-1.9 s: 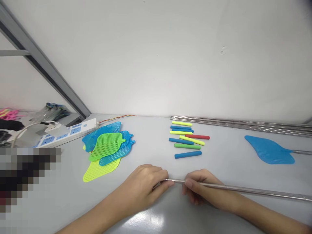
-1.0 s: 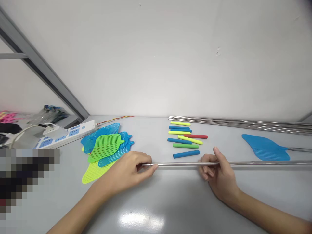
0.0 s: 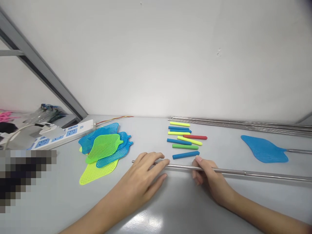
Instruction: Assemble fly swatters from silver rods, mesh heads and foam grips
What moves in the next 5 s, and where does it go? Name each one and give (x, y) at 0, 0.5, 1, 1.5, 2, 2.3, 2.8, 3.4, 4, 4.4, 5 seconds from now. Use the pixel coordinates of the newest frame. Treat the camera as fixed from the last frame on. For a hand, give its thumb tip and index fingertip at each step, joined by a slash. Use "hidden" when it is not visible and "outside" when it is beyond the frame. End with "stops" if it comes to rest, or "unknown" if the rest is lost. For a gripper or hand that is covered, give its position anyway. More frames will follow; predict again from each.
silver telescopic rod: (222, 171) (221, 179) (220, 185) (218, 184) (217, 186) (218, 187) (218, 186) (218, 192) (214, 198) (213, 201) (214, 203)
left hand: (163, 176)/(171, 163) (166, 181)/(176, 167) (165, 179)/(173, 173) (166, 184)/(173, 179) (167, 185)/(173, 181) (168, 186)/(174, 181) (168, 186)/(174, 183) (169, 191)/(174, 190) (171, 194)/(177, 191) (171, 197)/(177, 194) (172, 200)/(177, 199)
right hand: (195, 156)/(196, 180) (189, 165)/(193, 189) (186, 173)/(191, 195) (185, 178)/(188, 198) (184, 182)/(187, 199) (184, 182)/(187, 199) (183, 183)/(186, 199) (184, 189)/(187, 206) (184, 193)/(186, 213) (184, 194)/(184, 214) (184, 197)/(183, 219)

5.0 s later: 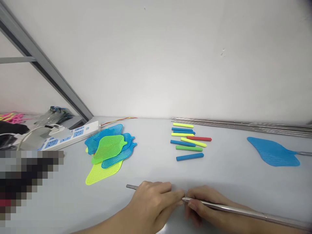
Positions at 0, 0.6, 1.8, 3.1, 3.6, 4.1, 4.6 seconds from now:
silver telescopic rod: (220, 207) (222, 208) (224, 197) (220, 208) (219, 204) (218, 196) (219, 197)
left hand: (177, 203)/(182, 202) (177, 202)/(184, 201) (177, 191)/(172, 193) (181, 196)/(157, 198) (178, 192)/(154, 193) (177, 188)/(154, 193) (177, 188)/(154, 192)
right hand: (188, 200)/(188, 223) (187, 200)/(187, 223) (200, 182)/(206, 209) (193, 190)/(193, 223) (192, 183)/(187, 219) (195, 176)/(184, 215) (195, 175)/(186, 216)

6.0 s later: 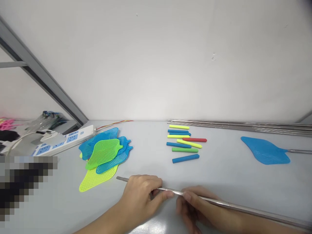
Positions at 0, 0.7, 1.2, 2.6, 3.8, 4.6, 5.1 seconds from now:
silver telescopic rod: (214, 201) (216, 201) (216, 201) (219, 207) (219, 201) (219, 203) (219, 205)
left hand: (171, 192)/(154, 201) (170, 191)/(154, 201) (170, 190)/(155, 200) (172, 195)/(157, 208) (171, 187)/(150, 191) (170, 187)/(146, 194) (169, 187)/(148, 196)
right hand: (184, 188)/(179, 216) (185, 186)/(181, 218) (185, 185)/(180, 216) (183, 194)/(184, 229) (183, 184)/(177, 210) (186, 185)/(180, 216) (184, 190)/(181, 219)

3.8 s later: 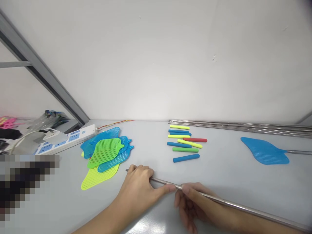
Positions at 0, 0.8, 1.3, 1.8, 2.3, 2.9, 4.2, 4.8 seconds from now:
silver telescopic rod: (218, 200) (219, 201) (219, 203) (218, 202) (218, 201) (218, 201) (218, 200) (220, 193)
left hand: (171, 186)/(150, 189) (170, 186)/(147, 192) (170, 186)/(149, 195) (171, 185)/(151, 195) (170, 188)/(152, 197) (171, 188)/(153, 199) (177, 196)/(155, 199) (175, 187)/(155, 202)
right hand: (184, 182)/(178, 208) (187, 184)/(181, 214) (185, 188)/(181, 217) (185, 187)/(182, 215) (185, 188)/(182, 215) (185, 189)/(182, 217) (185, 187)/(183, 218) (185, 179)/(179, 208)

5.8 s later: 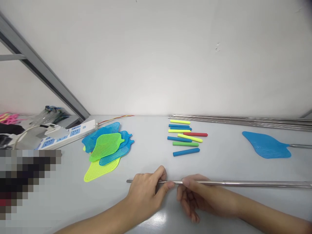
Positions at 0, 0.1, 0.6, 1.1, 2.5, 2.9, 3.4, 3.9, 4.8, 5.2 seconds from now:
left hand: (171, 179)/(163, 185) (170, 180)/(163, 185) (170, 180)/(164, 186) (172, 182)/(163, 186) (170, 184)/(163, 182) (170, 184)/(162, 183) (168, 185)/(161, 184) (167, 169)/(164, 176) (160, 160)/(165, 153) (159, 157)/(151, 167)

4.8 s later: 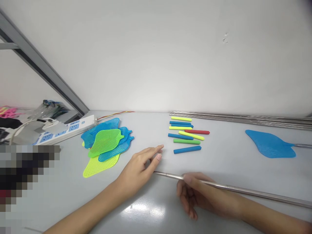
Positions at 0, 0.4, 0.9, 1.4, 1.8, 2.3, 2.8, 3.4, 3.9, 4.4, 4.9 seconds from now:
silver telescopic rod: (220, 186) (220, 186) (220, 193) (218, 198) (216, 199) (215, 202) (215, 203) (215, 200) (215, 200) (220, 195) (222, 190)
left hand: (160, 157)/(165, 150) (159, 154)/(151, 164) (162, 161)/(152, 174) (164, 166)/(153, 182) (166, 169)/(156, 186) (168, 172)/(162, 190) (170, 176)/(167, 192) (169, 177)/(167, 190) (170, 177)/(166, 191) (170, 173)/(164, 188) (171, 172)/(162, 186)
right hand: (184, 173)/(180, 198) (184, 173)/(180, 198) (184, 182)/(181, 204) (185, 188)/(182, 210) (185, 191)/(183, 215) (185, 195)/(183, 220) (184, 196)/(184, 224) (183, 193)/(183, 219) (183, 193)/(182, 218) (182, 188)/(181, 210) (182, 180)/(179, 203)

